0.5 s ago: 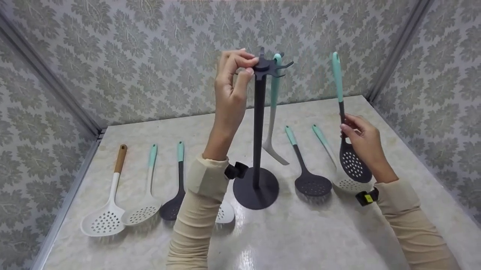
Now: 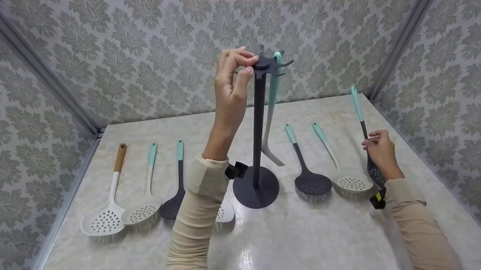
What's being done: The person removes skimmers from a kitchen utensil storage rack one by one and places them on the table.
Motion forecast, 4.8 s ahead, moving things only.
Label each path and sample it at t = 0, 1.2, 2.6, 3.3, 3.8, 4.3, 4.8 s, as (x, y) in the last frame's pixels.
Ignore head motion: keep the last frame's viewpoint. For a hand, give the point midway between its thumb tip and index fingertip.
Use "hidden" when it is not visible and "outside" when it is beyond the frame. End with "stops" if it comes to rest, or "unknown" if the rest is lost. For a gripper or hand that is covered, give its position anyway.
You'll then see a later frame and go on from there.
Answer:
black skimmer with teal handle: (366, 137) (360, 153) stops
light gray skimmer with teal handle: (271, 116) (271, 116) (271, 116) (271, 116) (276, 119) (278, 117) (289, 113)
right hand: (363, 135) (351, 155) (291, 123) (269, 132) (268, 134) (270, 133) (281, 129)

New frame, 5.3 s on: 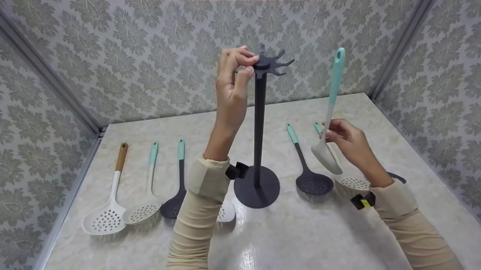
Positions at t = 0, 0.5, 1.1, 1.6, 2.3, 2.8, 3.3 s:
light gray skimmer with teal handle: (330, 114) (373, 115) (404, 121) (415, 125) (406, 138) (387, 147) (385, 152)
right hand: (320, 127) (363, 124) (397, 126) (410, 128) (399, 144) (381, 149) (375, 152)

